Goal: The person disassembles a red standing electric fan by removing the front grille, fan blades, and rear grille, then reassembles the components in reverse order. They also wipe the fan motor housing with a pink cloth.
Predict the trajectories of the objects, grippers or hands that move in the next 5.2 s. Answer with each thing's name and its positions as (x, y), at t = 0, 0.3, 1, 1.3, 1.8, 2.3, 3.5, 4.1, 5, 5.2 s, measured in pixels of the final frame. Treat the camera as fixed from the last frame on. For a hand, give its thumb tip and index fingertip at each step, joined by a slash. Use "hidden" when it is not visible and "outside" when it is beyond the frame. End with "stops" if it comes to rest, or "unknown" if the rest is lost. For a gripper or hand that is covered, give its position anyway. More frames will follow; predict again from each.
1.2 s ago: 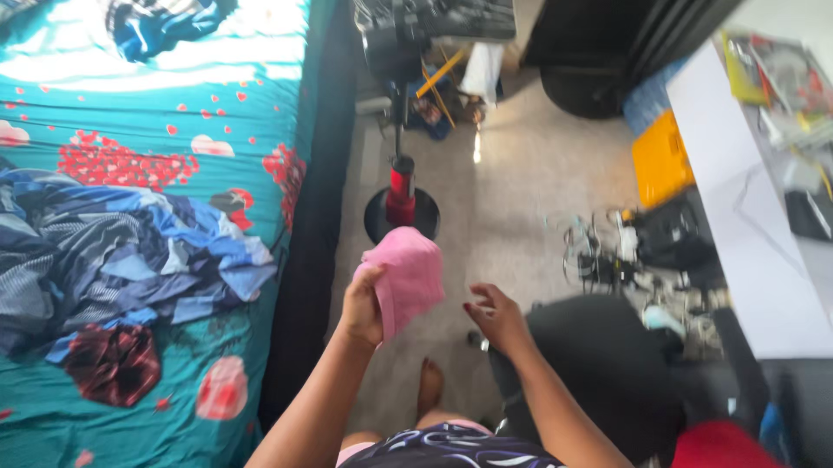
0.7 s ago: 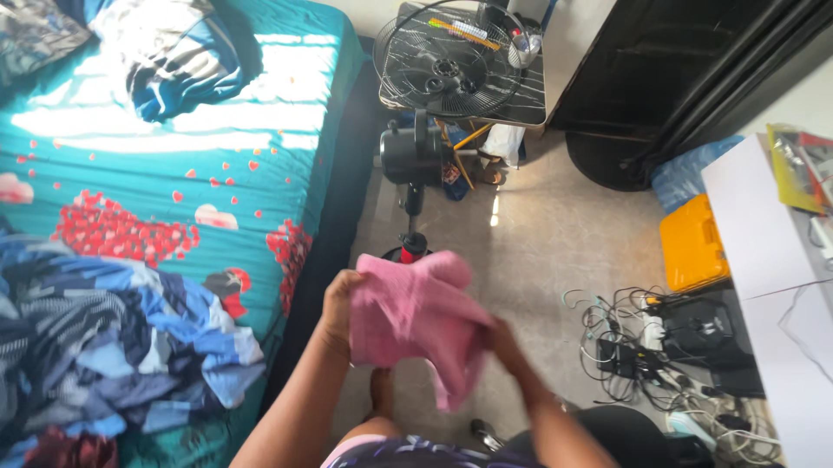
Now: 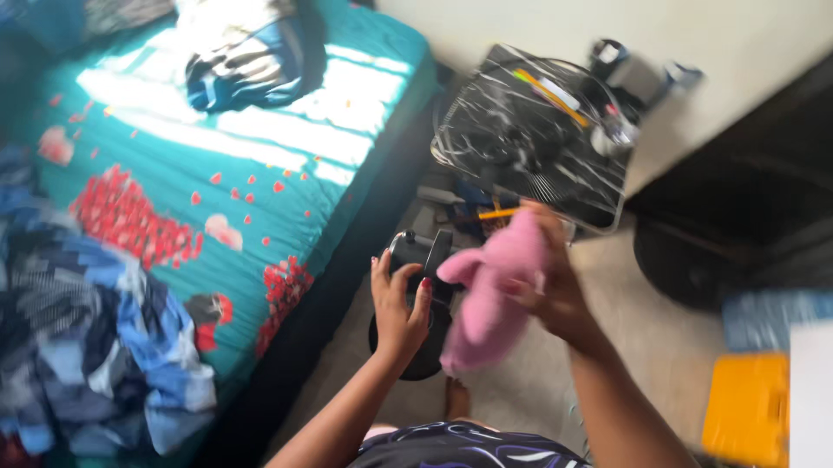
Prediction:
pink cloth: (495, 291) (483, 252) (486, 260) (509, 246) (522, 233) (529, 269) (509, 300) (514, 319) (526, 318) (543, 228)
left hand: (425, 277)/(416, 264) (453, 257)/(447, 251) (455, 257)/(449, 254) (456, 257)/(453, 252) (456, 258)/(450, 251) (455, 259)/(450, 252) (464, 257)/(456, 254) (459, 262)/(451, 259) (464, 266)/(454, 263) (473, 273)/(457, 271)
right hand: (503, 285)/(515, 223) (470, 244)/(476, 210) (481, 216)/(469, 200) (536, 167)/(521, 162) (488, 254)/(464, 240) (531, 248)/(500, 221) (505, 301)/(508, 275) (527, 280)/(506, 284) (528, 292)/(525, 266) (534, 263)/(533, 233)

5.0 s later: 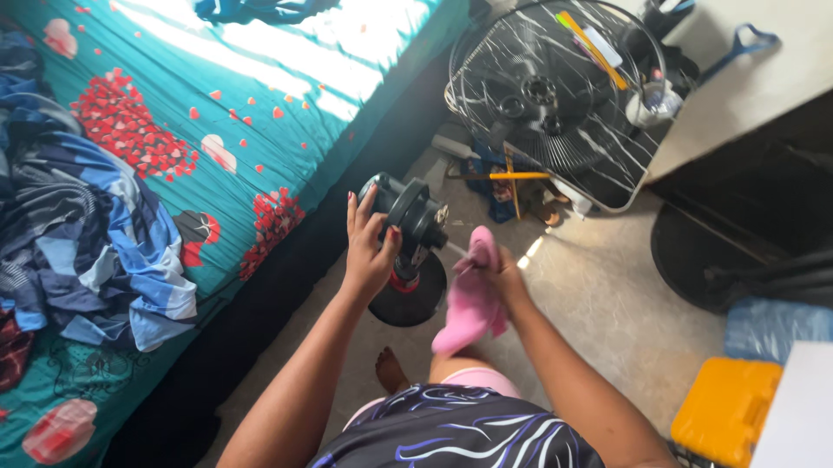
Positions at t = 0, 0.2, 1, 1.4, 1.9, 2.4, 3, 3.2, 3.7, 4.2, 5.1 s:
pink cloth: (472, 294) (491, 206) (472, 285) (473, 280) (451, 290) (451, 282) (443, 213) (451, 161) (391, 159) (437, 197) (457, 171)
left hand: (399, 233)/(392, 227) (406, 240)/(392, 236) (405, 235)/(383, 229) (400, 232)/(380, 227) (395, 237)/(374, 228) (389, 237)/(371, 232) (379, 234)/(347, 234) (390, 209)/(341, 235) (412, 192)/(353, 226) stops
right hand: (479, 268)/(483, 242) (477, 240)/(478, 210) (449, 260)/(453, 213) (467, 281)/(453, 255) (463, 263)/(454, 243) (451, 296)/(439, 275) (461, 201)/(427, 197) (446, 160)/(406, 151) (404, 154)/(375, 149) (419, 172)/(391, 172) (454, 156)/(425, 149)

